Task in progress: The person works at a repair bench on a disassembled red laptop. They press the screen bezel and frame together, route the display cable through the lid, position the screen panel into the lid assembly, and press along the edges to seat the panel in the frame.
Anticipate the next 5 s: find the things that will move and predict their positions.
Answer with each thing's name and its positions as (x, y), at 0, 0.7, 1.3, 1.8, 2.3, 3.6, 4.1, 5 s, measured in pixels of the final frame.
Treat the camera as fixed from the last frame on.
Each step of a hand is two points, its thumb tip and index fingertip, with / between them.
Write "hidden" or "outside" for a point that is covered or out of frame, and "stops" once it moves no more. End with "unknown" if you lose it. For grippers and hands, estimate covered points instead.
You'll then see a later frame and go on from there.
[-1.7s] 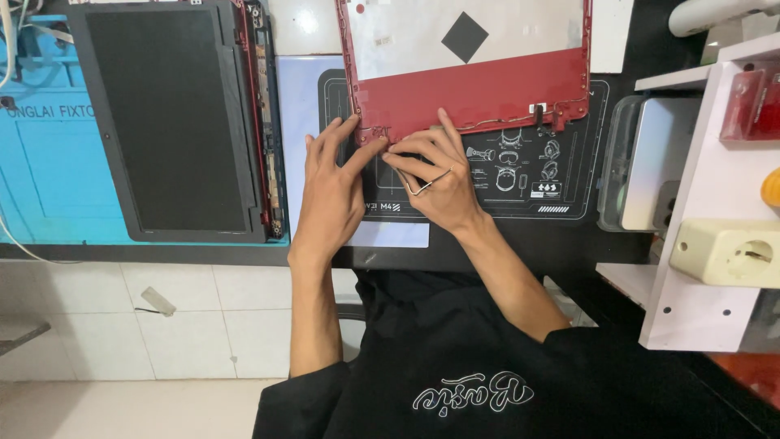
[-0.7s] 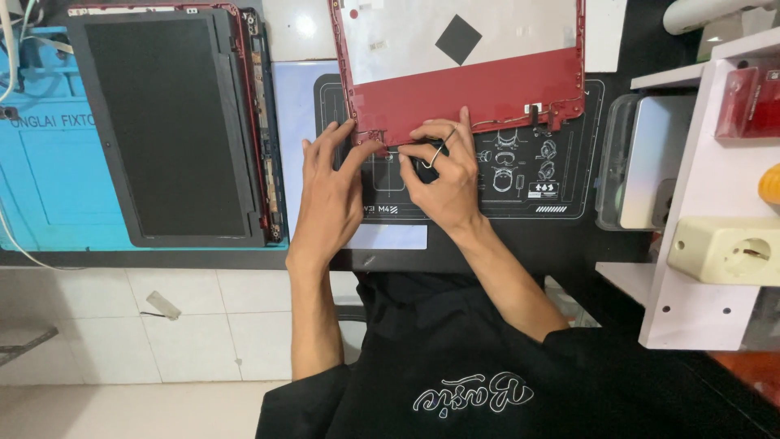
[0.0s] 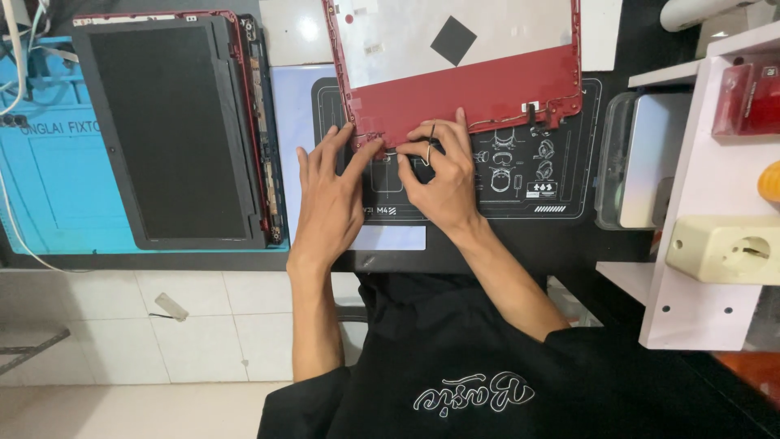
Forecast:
red laptop lid: (455, 49) (455, 49) (455, 49) (454, 36) (450, 30) (444, 27) (467, 13) (467, 13)
black laptop screen panel: (169, 132) (169, 132) (169, 132) (169, 132) (169, 132) (169, 132) (169, 132) (148, 144)
thin display cable with connector: (430, 145) (443, 143) (433, 118) stops
left hand: (350, 182)/(380, 139) (364, 180)/(381, 143) (384, 155)/(380, 140) (374, 146)/(375, 129) (371, 130)/(372, 115) (337, 131)/(334, 125) (203, 212)/(157, 202) (199, 246)/(159, 244)
right hand: (403, 158)/(401, 151) (405, 156)/(407, 148) (493, 124)/(503, 108) (568, 87)/(589, 59) (575, 93)/(591, 64) (543, 89)/(556, 88) (254, 27)/(237, 14) (149, 53)/(111, 13)

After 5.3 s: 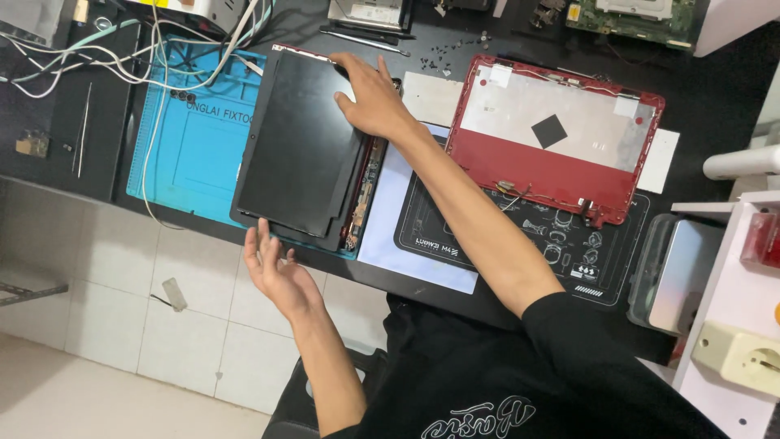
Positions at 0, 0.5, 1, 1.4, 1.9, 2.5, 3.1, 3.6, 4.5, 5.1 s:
black laptop screen panel: (300, 141) (299, 139) (399, 102) (565, 119) (564, 134) (567, 135) (572, 129) (570, 135) stops
left hand: (272, 242)/(250, 228) (255, 215)/(237, 204) (288, 146)/(277, 125) (476, 75)/(473, 55) (486, 86)/(482, 69) (497, 84)/(494, 70) (499, 80)/(496, 65) (496, 88)/(494, 75) stops
right hand: (338, 97)/(333, 59) (346, 89)/(344, 51) (512, 83)/(514, 51) (664, 150)/(676, 133) (669, 160)/(671, 151) stops

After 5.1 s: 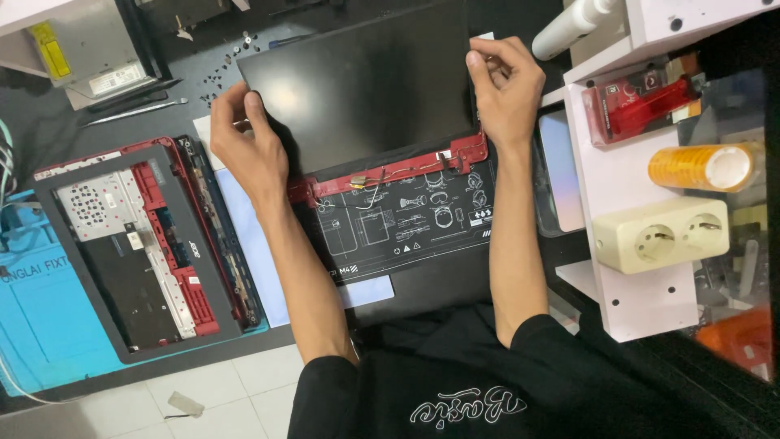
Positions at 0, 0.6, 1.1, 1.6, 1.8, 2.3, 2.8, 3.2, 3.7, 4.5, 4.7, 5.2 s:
left hand: (250, 94)/(246, 85) (254, 95)/(250, 88) (253, 95)/(250, 87) (250, 91)/(247, 81) (248, 89)/(246, 76) (243, 94)/(239, 85) (253, 96)/(249, 85) (245, 90)/(240, 81) (250, 94)/(246, 83) (241, 92)/(234, 82) stops

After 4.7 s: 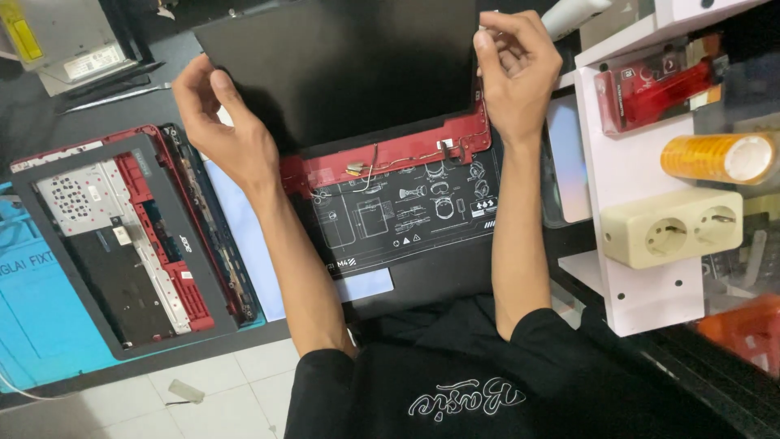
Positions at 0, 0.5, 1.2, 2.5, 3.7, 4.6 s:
black laptop screen panel: (346, 65) (350, 68) (358, 80) stops
left hand: (219, 73)/(213, 63) (222, 72)/(214, 62) (236, 75)/(234, 66) (241, 76)/(239, 67) (247, 76)/(237, 61) (253, 82)/(242, 72)
right hand: (479, 36)/(482, 19) (480, 41)/(482, 26) (476, 48)/(477, 36) (382, 181)/(375, 173) (364, 187)/(356, 169) (377, 198)/(361, 174)

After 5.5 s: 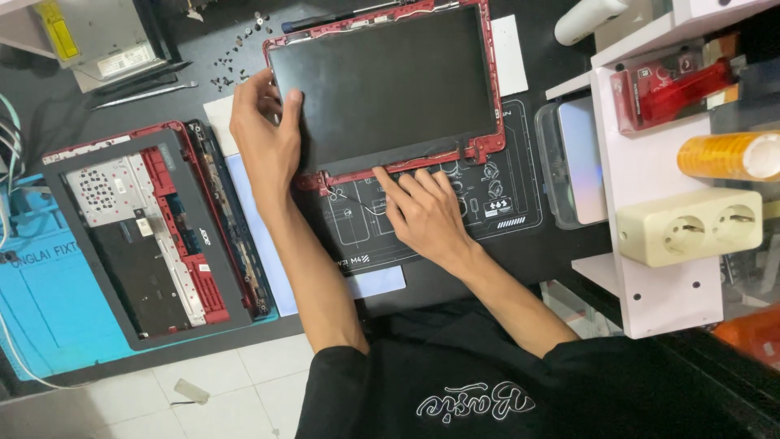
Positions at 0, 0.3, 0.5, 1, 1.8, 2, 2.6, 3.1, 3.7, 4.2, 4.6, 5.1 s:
left hand: (291, 92)/(271, 73) (313, 120)/(272, 71) (315, 120)/(271, 70) (315, 120)/(270, 67) (313, 117)/(272, 67) (313, 115)/(272, 66) (297, 116)/(274, 71) (293, 123)/(268, 72) (294, 122)/(273, 75) (337, 143)/(329, 116) (390, 136)/(386, 104) (404, 133)/(398, 95)
right hand: (391, 197)/(378, 166) (391, 197)/(377, 166) (390, 197)/(376, 170) (433, 157)/(430, 144) (481, 128)/(498, 85) (480, 129)/(497, 86) (480, 129)/(494, 87) (479, 131)/(493, 88) (479, 130)/(495, 87) (480, 129)/(495, 86) (478, 128)/(524, 59) (481, 126)/(518, 62)

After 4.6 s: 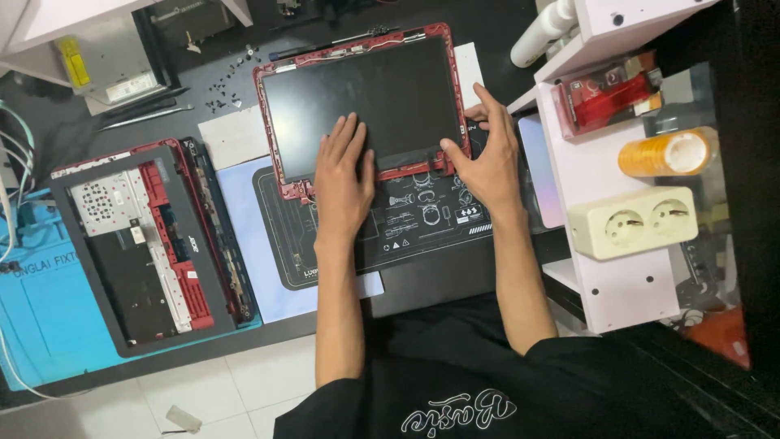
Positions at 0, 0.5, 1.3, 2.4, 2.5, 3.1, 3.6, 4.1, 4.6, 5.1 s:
black-handled screwdriver: (330, 43) (330, 43) (330, 43) (331, 37) (332, 36) (330, 25) (350, 39) (341, 28) (342, 18) (343, 15)
left hand: (366, 151)/(362, 123) (379, 148)/(372, 115) (323, 163)/(308, 132) (292, 47)/(293, 30) (295, 48)/(294, 31) (294, 46)/(289, 37) (304, 58)/(294, 43) (294, 50)/(282, 33) (299, 25)/(295, 19) (298, 16)/(291, 16)
right hand: (446, 144)/(479, 84) (448, 142)/(474, 86) (450, 138)/(466, 95) (450, 134)/(471, 86) (450, 134)/(471, 87) (449, 133)/(469, 89) (442, 50)/(459, 3) (424, 31)/(430, 13) (425, 14)/outside (421, 14)/outside

